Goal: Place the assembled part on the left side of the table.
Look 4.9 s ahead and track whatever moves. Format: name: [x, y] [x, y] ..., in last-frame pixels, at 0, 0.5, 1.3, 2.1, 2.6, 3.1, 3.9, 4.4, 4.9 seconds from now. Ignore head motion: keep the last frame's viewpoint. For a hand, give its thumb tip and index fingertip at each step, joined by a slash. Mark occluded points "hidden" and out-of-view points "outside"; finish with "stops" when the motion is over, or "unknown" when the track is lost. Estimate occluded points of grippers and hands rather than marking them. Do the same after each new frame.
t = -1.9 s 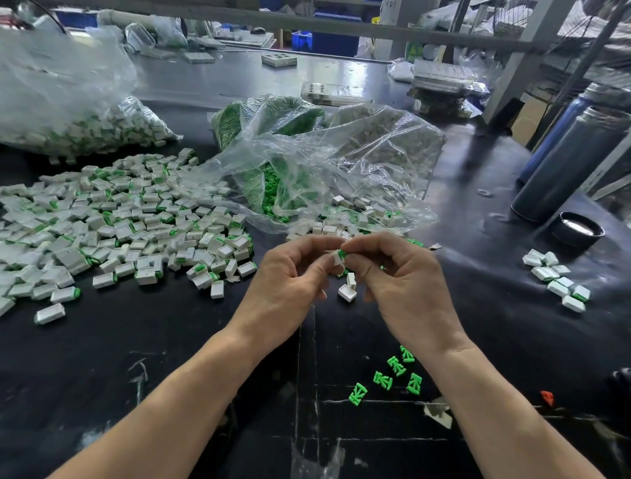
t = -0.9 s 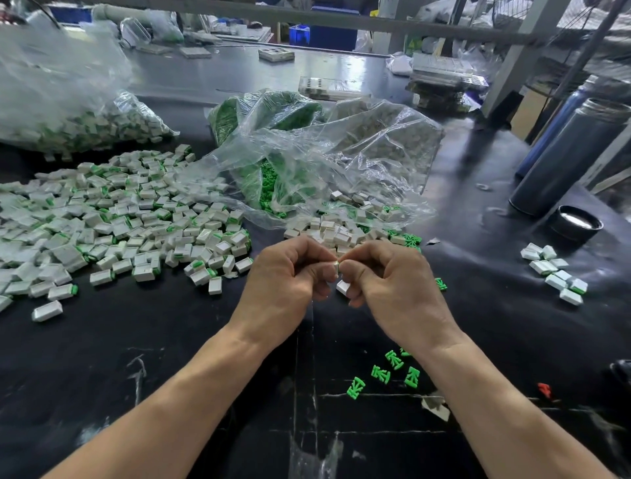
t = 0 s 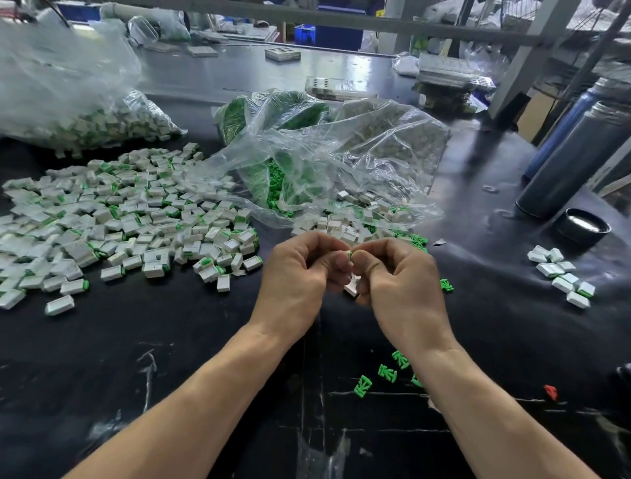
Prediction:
white plastic housing with green insert: [349, 256] [342, 262] [349, 256] [360, 264] [362, 264] [359, 266] [340, 248] [342, 258] [343, 259]
left hand: [337, 259]/[346, 256] [339, 263]/[342, 257] [349, 260]/[352, 254] [362, 271]/[366, 266] [365, 270]/[366, 267] [363, 270]/[363, 269] [339, 253]/[339, 245] [329, 266]/[342, 252] [334, 263]/[344, 252]
right hand: [355, 254]/[350, 258] [351, 259]/[347, 261] [357, 255]/[352, 251] [369, 245]/[328, 248] [372, 249]/[330, 253] [370, 253]/[327, 256] [354, 239]/[351, 249] [342, 259]/[343, 259] [345, 260]/[346, 262]

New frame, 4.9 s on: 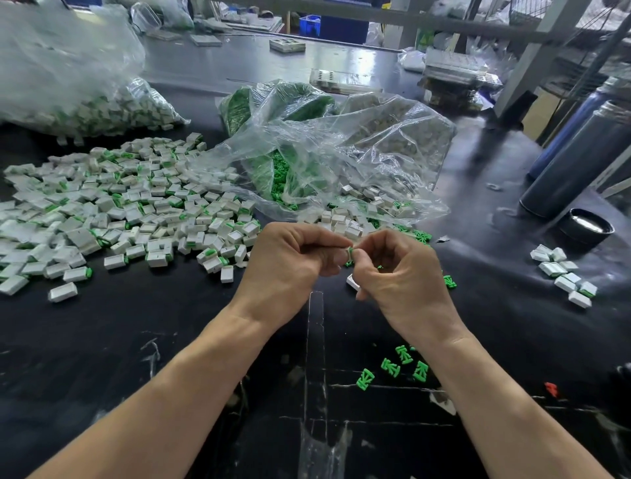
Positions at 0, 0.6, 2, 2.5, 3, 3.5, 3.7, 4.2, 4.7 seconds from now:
left hand: [339, 257]/[349, 245] [335, 256]/[342, 242] [338, 259]/[344, 247] [336, 259]/[344, 245] [342, 254]/[347, 243] [354, 260]/[359, 248] [343, 247]/[345, 237] [344, 259]/[350, 245] [340, 253]/[345, 245]
right hand: [350, 254]/[351, 256] [343, 258]/[346, 251] [346, 256]/[350, 258] [340, 256]/[347, 259] [354, 246]/[354, 251] [364, 242]/[363, 248] [361, 240]/[357, 244] [349, 250]/[350, 255] [352, 249]/[349, 252]

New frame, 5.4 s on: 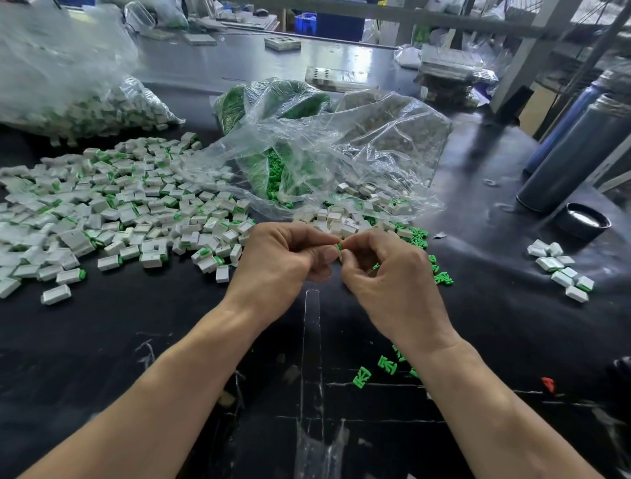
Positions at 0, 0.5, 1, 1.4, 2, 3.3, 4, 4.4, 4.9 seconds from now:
white plastic housing with green insert: [338, 248] [325, 250] hidden hidden hidden hidden hidden hidden hidden
small white plastic housing: [349, 279] [349, 279] [349, 279] [349, 279] [352, 279] [347, 248] [347, 250] [343, 246] [336, 255]
small green plastic clip: hidden hidden hidden hidden hidden [352, 241] [350, 244] [348, 242] [340, 254]
left hand: [333, 253]/[338, 243] [322, 251]/[328, 244] [229, 221]/[230, 213] [312, 249]/[313, 243] [360, 281]/[354, 265] [348, 253]/[343, 247] [348, 254]/[343, 250] [342, 248]/[339, 244] [333, 261]/[345, 256]
right hand: [343, 253]/[341, 250] [349, 249]/[342, 251] [381, 231]/[371, 238] [387, 247]/[386, 250] [368, 258]/[368, 252] [357, 241]/[360, 231] [354, 245]/[354, 238] [352, 245]/[353, 244] [348, 255]/[346, 253]

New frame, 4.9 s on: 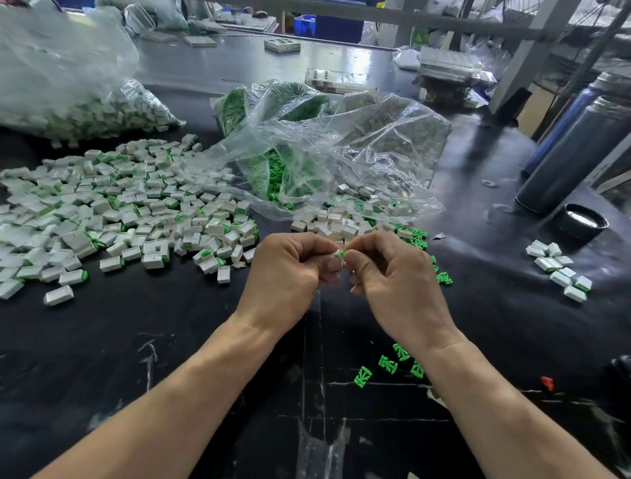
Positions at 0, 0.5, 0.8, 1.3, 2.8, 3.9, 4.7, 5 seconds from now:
small white plastic housing: [337, 256] [339, 258] [340, 249] [357, 253] [360, 257] [339, 248] stops
small green plastic clip: [341, 255] [342, 257] [344, 246] [361, 249] [363, 255] [341, 247] stops
left hand: [333, 261]/[345, 257] [332, 265]/[347, 259] [335, 255]/[341, 253] [362, 257]/[357, 258] [363, 261]/[365, 258] [335, 255]/[344, 244] [332, 246]/[341, 243] [333, 250]/[339, 249]
right hand: [349, 255]/[346, 254] [346, 260]/[342, 260] [357, 241]/[344, 244] [369, 229]/[328, 274] [372, 249]/[329, 261] [344, 252]/[342, 247] [345, 252]/[342, 242] [347, 251]/[343, 240]

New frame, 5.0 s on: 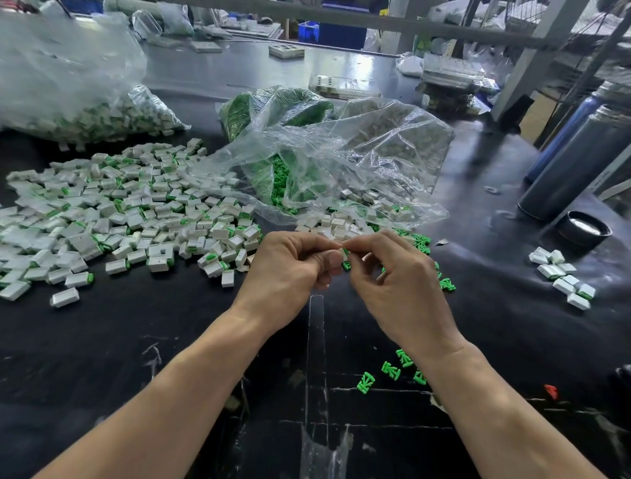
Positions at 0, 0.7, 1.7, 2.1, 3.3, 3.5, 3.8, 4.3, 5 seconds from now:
small white plastic housing: hidden [325, 256] [325, 256] [325, 256] [329, 269] [332, 270] [331, 271] [332, 263] [340, 244]
left hand: [337, 256]/[343, 254] [310, 247]/[313, 245] [306, 258]/[321, 221] [316, 260]/[331, 239] [337, 268]/[338, 256] [337, 268]/[338, 254] [337, 271]/[336, 259] [338, 268]/[340, 255] [339, 244]/[340, 235]
right hand: [351, 256]/[346, 246] [352, 257]/[349, 241] [416, 257]/[411, 242] [403, 262]/[390, 249] [393, 258]/[388, 252] [392, 257]/[389, 250] [393, 250]/[395, 239] [372, 286]/[382, 282] [362, 253]/[361, 240]

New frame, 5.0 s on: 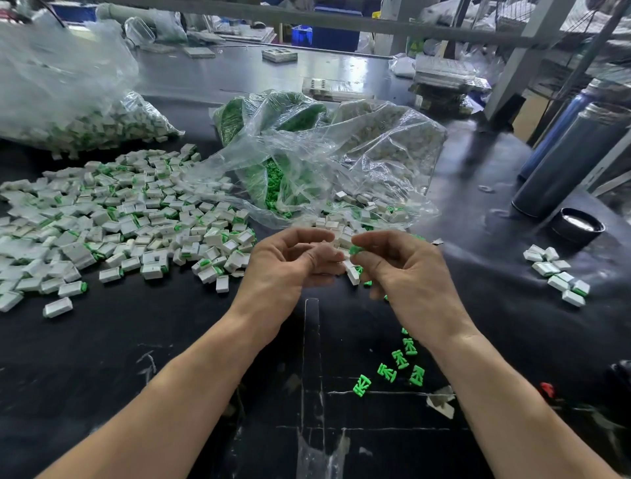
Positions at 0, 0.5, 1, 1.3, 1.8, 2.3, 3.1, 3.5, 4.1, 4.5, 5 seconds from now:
small white plastic housing: [333, 247] [338, 255] [337, 256] [340, 258] [336, 263] [338, 264] [360, 261] [360, 261] [362, 266] stops
small green plastic clip: [354, 250] [346, 249] [345, 254] [345, 256] hidden hidden hidden [366, 260] [366, 264] hidden hidden
left hand: [332, 247]/[333, 238] [338, 248]/[339, 254] [340, 260]/[340, 257] [341, 261]/[339, 261] [335, 269]/[337, 270] [335, 272]/[337, 273] [362, 267]/[357, 264] [362, 266]/[360, 261] [368, 270]/[366, 270] stops
right hand: [355, 255]/[354, 243] [351, 253]/[351, 243] [351, 256]/[349, 253] [350, 254]/[347, 259] [343, 264]/[340, 266] [344, 268]/[339, 268] [370, 240]/[332, 260] [369, 242]/[333, 258] [371, 244]/[332, 248] [373, 251]/[334, 264] [370, 253]/[326, 253]

